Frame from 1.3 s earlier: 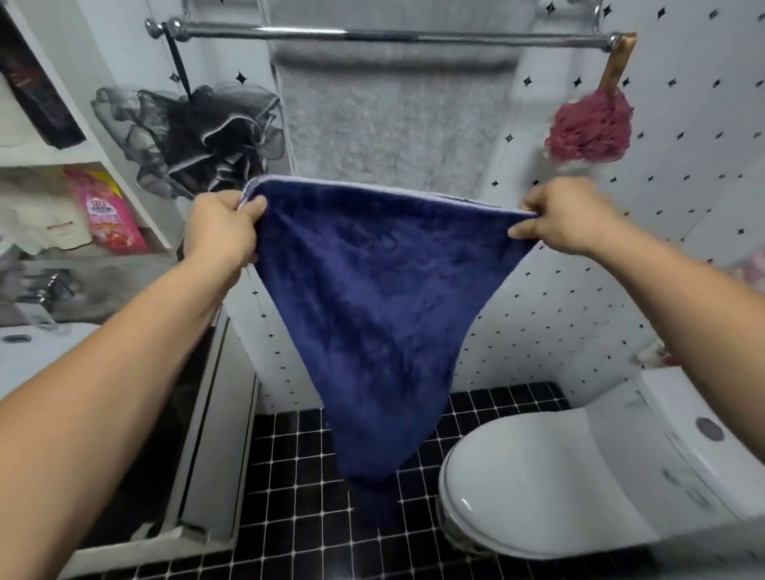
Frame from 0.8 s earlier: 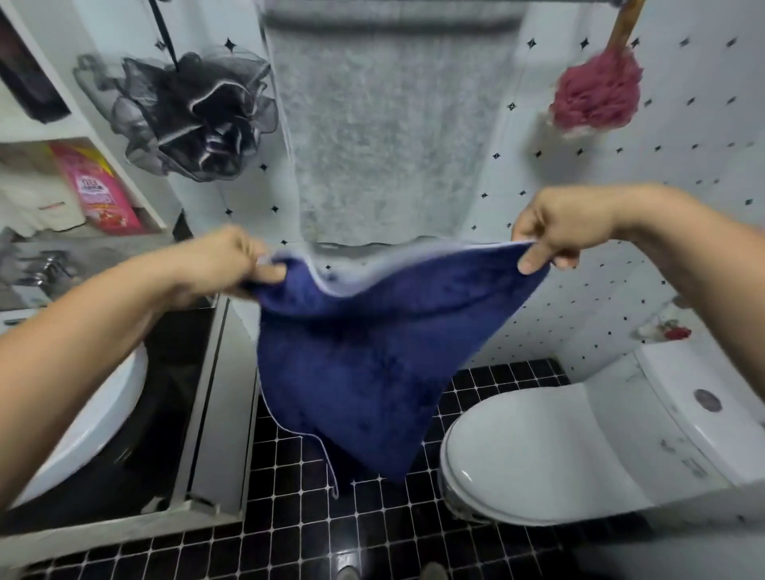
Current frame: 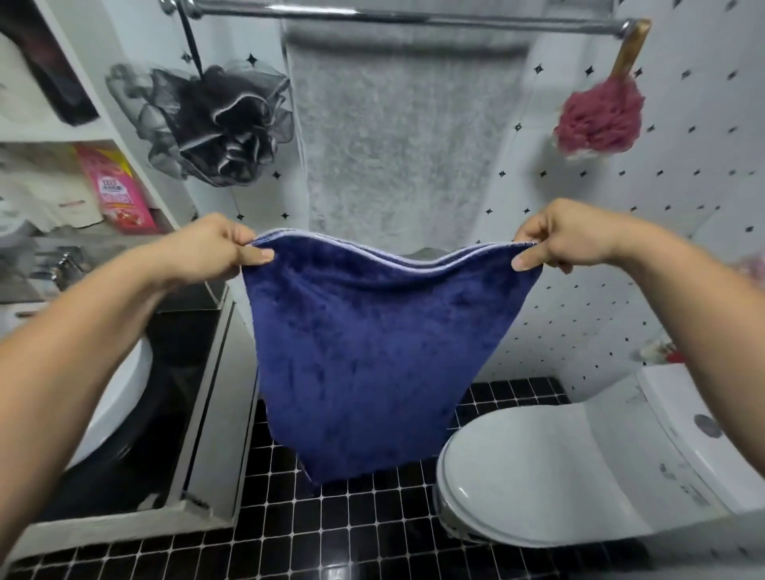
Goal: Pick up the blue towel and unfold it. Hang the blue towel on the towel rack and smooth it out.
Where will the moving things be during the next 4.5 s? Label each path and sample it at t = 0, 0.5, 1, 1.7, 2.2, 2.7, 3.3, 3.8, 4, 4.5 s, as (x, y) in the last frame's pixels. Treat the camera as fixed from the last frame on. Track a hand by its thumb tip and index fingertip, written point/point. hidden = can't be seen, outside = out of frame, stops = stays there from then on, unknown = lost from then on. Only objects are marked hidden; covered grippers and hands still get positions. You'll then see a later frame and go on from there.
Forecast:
dark blue towel: (373, 353) (367, 332) (373, 303) (414, 187) (429, 125) (421, 126) (424, 124) (421, 148) (421, 142) (421, 163)
left hand: (272, 257)/(259, 273) (257, 220)/(265, 229) (276, 187)/(286, 191) (311, 62)/(309, 64) (312, 40)/(314, 9) (335, 5)/outside outside/(324, 29) (325, 120)/(329, 134) (332, 114)/(338, 123) (332, 205)/(331, 223)
right hand: (516, 271)/(526, 268) (517, 243)/(518, 225) (527, 202)/(537, 202) (546, 60)/(552, 77) (575, 18)/(572, 9) (548, 8)/(552, 13) (562, 3)/(544, 41) (527, 149)/(511, 154) (576, 78)/(539, 90) (510, 186)/(503, 190)

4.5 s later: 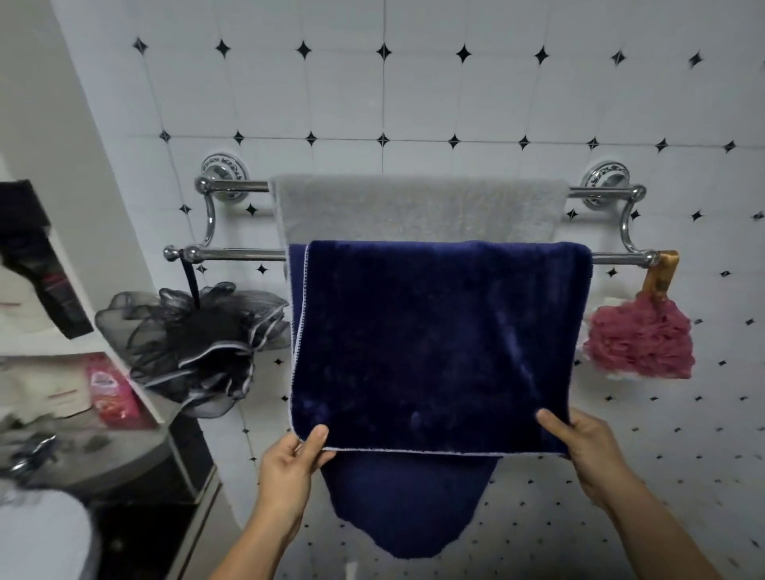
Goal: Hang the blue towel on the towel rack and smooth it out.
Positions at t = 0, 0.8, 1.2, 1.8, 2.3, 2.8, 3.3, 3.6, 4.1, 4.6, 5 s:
dark blue towel: (428, 377) (431, 376) (443, 378) (430, 397) (428, 368) (421, 389) (420, 365) (421, 376) (423, 367) (415, 363) (422, 369)
left hand: (322, 427)/(318, 450) (336, 313)/(315, 294) (336, 244)/(323, 279) (284, 333)/(297, 350) (319, 256)/(308, 260) (320, 303)/(313, 322) (282, 217)/(270, 248) (291, 230)/(282, 262) (293, 252)/(288, 253) (294, 238)/(283, 242) (305, 264)/(289, 230)
right hand: (538, 411)/(530, 408) (588, 277)/(572, 281) (569, 264)/(564, 267) (573, 333)/(548, 328) (556, 273)/(549, 270) (557, 293)/(545, 291) (565, 245)/(569, 247) (575, 240)/(581, 259) (576, 229)/(574, 231) (554, 235)/(558, 243) (537, 261)/(539, 253)

